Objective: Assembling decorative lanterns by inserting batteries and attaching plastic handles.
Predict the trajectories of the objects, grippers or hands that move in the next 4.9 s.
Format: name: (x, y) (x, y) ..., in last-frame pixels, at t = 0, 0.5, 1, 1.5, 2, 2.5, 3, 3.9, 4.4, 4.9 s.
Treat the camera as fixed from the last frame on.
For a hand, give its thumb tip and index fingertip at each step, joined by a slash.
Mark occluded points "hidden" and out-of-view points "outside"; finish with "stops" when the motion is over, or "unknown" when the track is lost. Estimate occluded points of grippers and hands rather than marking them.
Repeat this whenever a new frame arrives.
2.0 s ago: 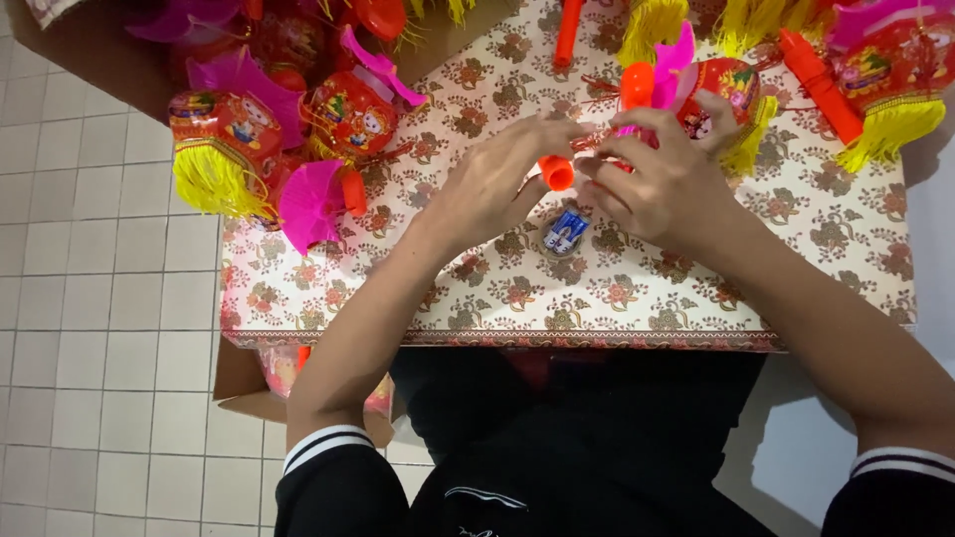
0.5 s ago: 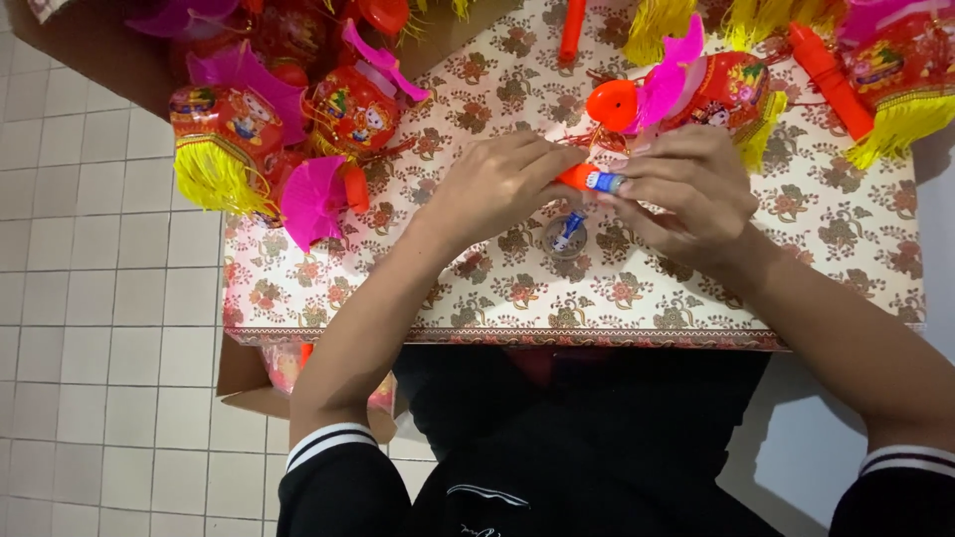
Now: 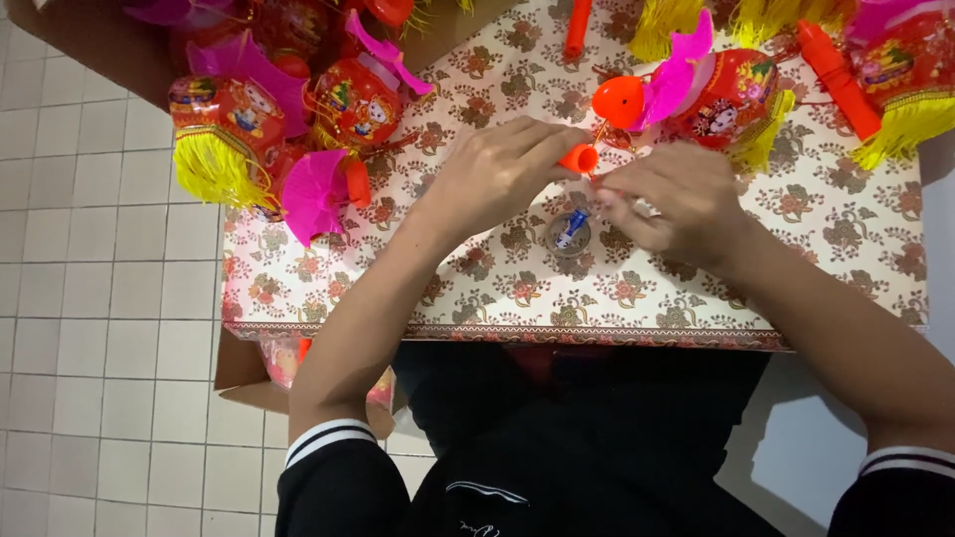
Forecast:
orange plastic handle tube: (576, 158) (575, 158) (580, 166) (577, 162) (575, 162) (605, 161) (609, 152) (616, 139) stops
blue and white battery: (571, 228) (596, 195) (610, 175) (593, 165) (600, 155) hidden hidden hidden hidden hidden
left hand: (580, 177)/(584, 140) (578, 175)/(582, 143) (580, 186)/(586, 151) (580, 184)/(587, 146) (580, 181)/(578, 161) (589, 165)/(608, 194) (598, 171)/(608, 149) (590, 156)/(606, 126) (581, 142)/(589, 176) (589, 163)/(605, 160)
right hand: (609, 199)/(607, 190) (621, 208)/(621, 190) (616, 188)/(630, 182) (611, 170)/(611, 166) (631, 154)/(618, 133) (631, 154)/(619, 129) (628, 157)/(625, 139) (648, 127)/(651, 120) (649, 131)/(645, 120) (648, 133)/(641, 117)

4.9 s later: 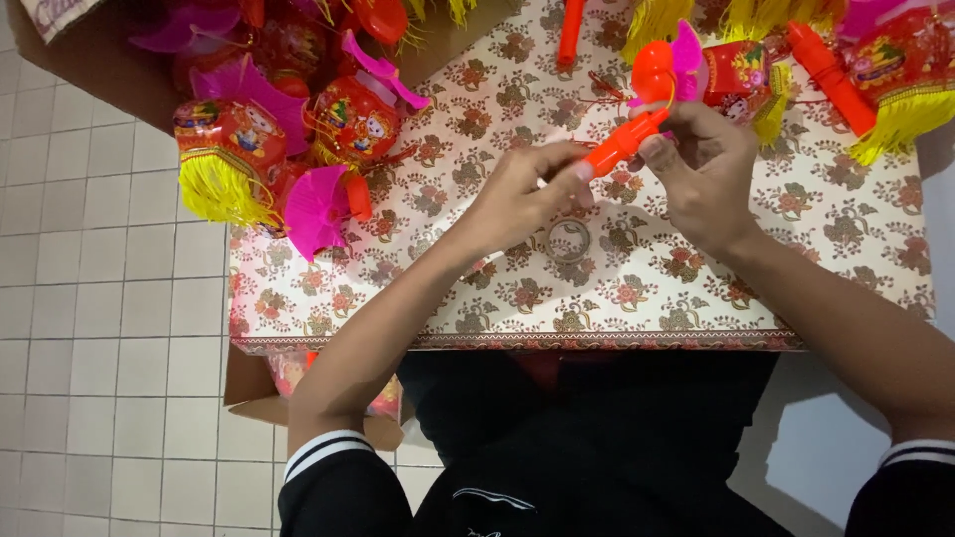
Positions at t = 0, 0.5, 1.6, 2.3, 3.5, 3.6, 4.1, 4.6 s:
red lantern with pink roof and yellow fringe: (731, 78) (731, 78) (731, 78) (666, 102) (723, 109) (721, 107) (709, 108) (686, 89)
orange plastic handle tube: (613, 149) (607, 157) (587, 155) (516, 96) (523, 109) (530, 109) (517, 107) (527, 113)
left hand: (586, 170)/(601, 166) (590, 175)/(604, 176) (585, 166)/(573, 159) (507, 100)/(518, 65) (513, 102)/(552, 86) (517, 116)/(545, 80) (505, 102)/(545, 110) (517, 123)/(529, 112)
right hand: (643, 139)/(635, 123) (637, 148)/(633, 125) (655, 167)/(643, 160) (667, 118)/(673, 52) (803, 77)/(677, 59) (800, 75)/(680, 48) (764, 81)/(724, 93) (688, 94)/(709, 29)

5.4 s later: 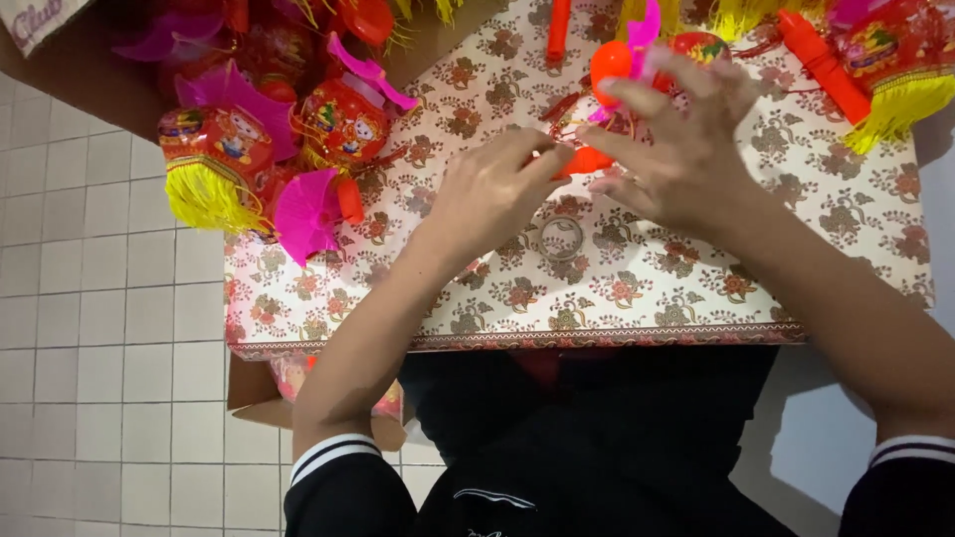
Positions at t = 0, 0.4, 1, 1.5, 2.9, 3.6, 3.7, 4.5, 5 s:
orange plastic handle tube: (573, 161) (579, 174) (565, 172) (564, 178) (574, 172) (567, 179) (568, 180) (536, 171) (519, 147)
blue and white battery: hidden hidden hidden hidden hidden (585, 175) (589, 174) (557, 236) (557, 236)
left hand: (563, 161)/(562, 158) (576, 175)/(568, 163) (569, 181)/(557, 152) (569, 188)/(556, 156) (570, 177)/(561, 168) (558, 180)/(569, 177) (558, 181)/(572, 175) (555, 177)/(565, 160) (566, 182)/(585, 160)
right hand: (587, 175)/(587, 134) (611, 149)/(605, 161) (577, 162)/(605, 150) (602, 148)/(622, 169) (607, 141)/(620, 165) (574, 189)/(583, 157) (576, 181)/(591, 160) (573, 209)/(577, 181) (582, 178)/(586, 172)

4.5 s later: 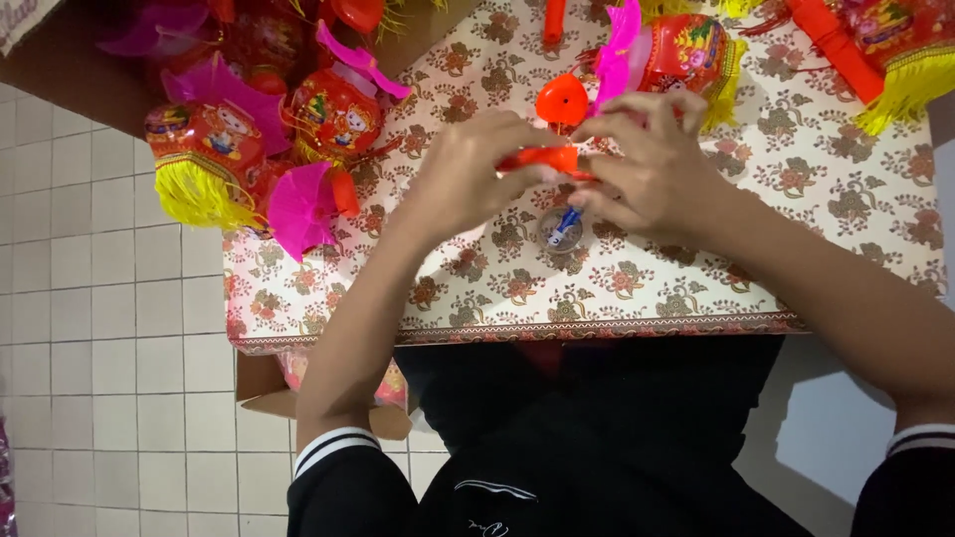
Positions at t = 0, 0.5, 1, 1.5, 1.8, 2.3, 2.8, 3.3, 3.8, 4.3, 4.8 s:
orange plastic handle tube: (534, 158) (516, 134) (501, 122) (501, 121) (523, 112) (549, 133) (588, 147) (582, 145) (581, 143) (578, 148) (576, 150)
blue and white battery: hidden hidden (577, 214) (567, 232) stops
left hand: (554, 164)/(564, 146) (566, 169)/(584, 146) (517, 142)/(494, 135) (518, 132)/(501, 123) (519, 120)/(523, 87) (551, 146)/(546, 118) (564, 153)/(591, 139) (571, 158)/(587, 126) (567, 149)/(571, 142) (576, 175)/(556, 158) (566, 174)/(554, 154)
right hand: (574, 197)/(578, 167) (583, 164)/(588, 158) (602, 210)/(607, 196) (587, 229)/(593, 209) (598, 174)/(599, 165) (593, 158)/(591, 133) (628, 120)/(614, 102) (628, 132)/(610, 110) (620, 131)/(618, 119) (634, 127)/(630, 116) (627, 129)/(627, 112)

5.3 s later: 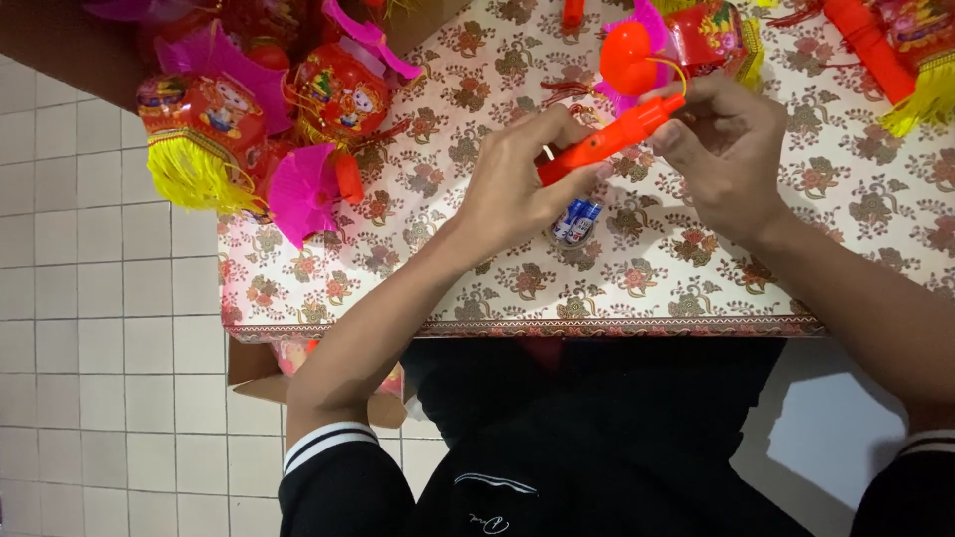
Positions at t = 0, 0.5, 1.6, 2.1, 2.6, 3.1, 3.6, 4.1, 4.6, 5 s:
red lantern with pink roof and yellow fringe: (698, 42) (698, 42) (642, 73) (591, 56) (576, 46) (554, 42) (551, 39) (548, 40) (584, 61) (594, 65)
orange plastic handle tube: (600, 145) (609, 152) (524, 77) (484, 75) (467, 78) (449, 78) (445, 74) (448, 84) (463, 83) (476, 87)
left hand: (600, 166)/(580, 160) (603, 170)/(588, 169) (595, 138)/(551, 61) (553, 110)/(532, 81) (547, 121)/(515, 68) (514, 124)/(483, 60) (539, 123)/(491, 40) (526, 127)/(491, 55) (580, 135)/(531, 42) (592, 172)/(540, 74)
right hand: (655, 126)/(648, 103) (660, 141)/(639, 112) (685, 66)/(690, 26) (633, 126)/(650, 117) (642, 136)/(648, 125) (626, 162)/(629, 147) (629, 169)/(621, 154) (619, 185)/(606, 199) (633, 168)/(611, 170) (624, 183)/(602, 180)

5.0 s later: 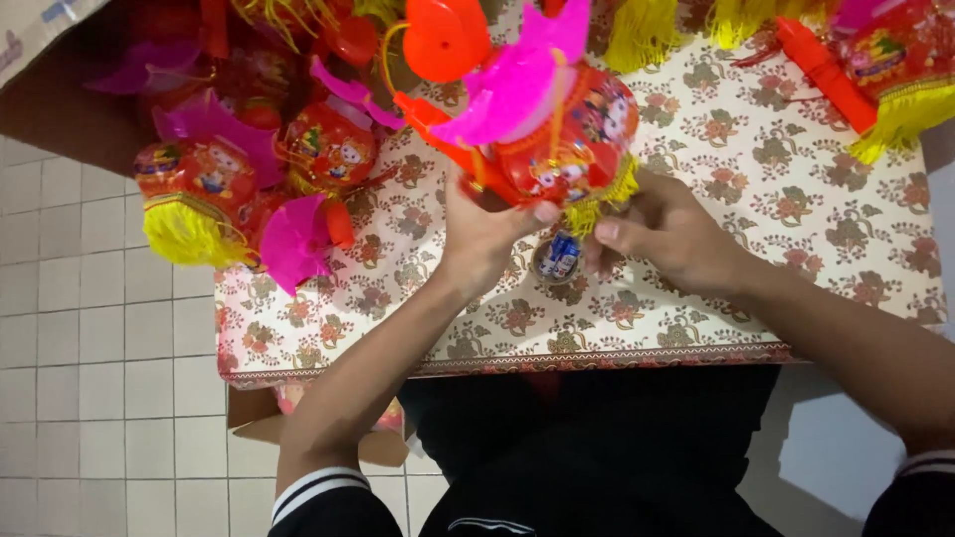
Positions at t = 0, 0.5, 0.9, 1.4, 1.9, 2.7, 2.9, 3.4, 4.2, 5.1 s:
red lantern with pink roof and yellow fringe: (558, 128) (541, 126) (510, 108) (514, 113) (557, 131) (612, 160) (607, 158) (600, 160) (583, 141) (573, 189)
orange plastic handle tube: (454, 146) (442, 145) (420, 141) (425, 143) (460, 151) (493, 163) (486, 164) (483, 145) (456, 153) (443, 135)
left hand: (567, 221)/(514, 131) (551, 203)/(502, 111) (504, 180)/(466, 99) (499, 193)/(473, 119) (554, 209)/(511, 129) (566, 235)/(513, 173) (559, 228)/(506, 175) (570, 199)/(524, 139) (557, 179)/(498, 164) (515, 213)/(516, 147)
right hand: (600, 228)/(580, 224) (598, 233)/(580, 233) (580, 246)/(576, 264) (578, 242)/(596, 273) (607, 216)/(589, 218) (623, 216)/(683, 118) (663, 173)/(658, 147) (667, 126)/(627, 102) (661, 154)/(680, 145) (667, 178)/(656, 129)

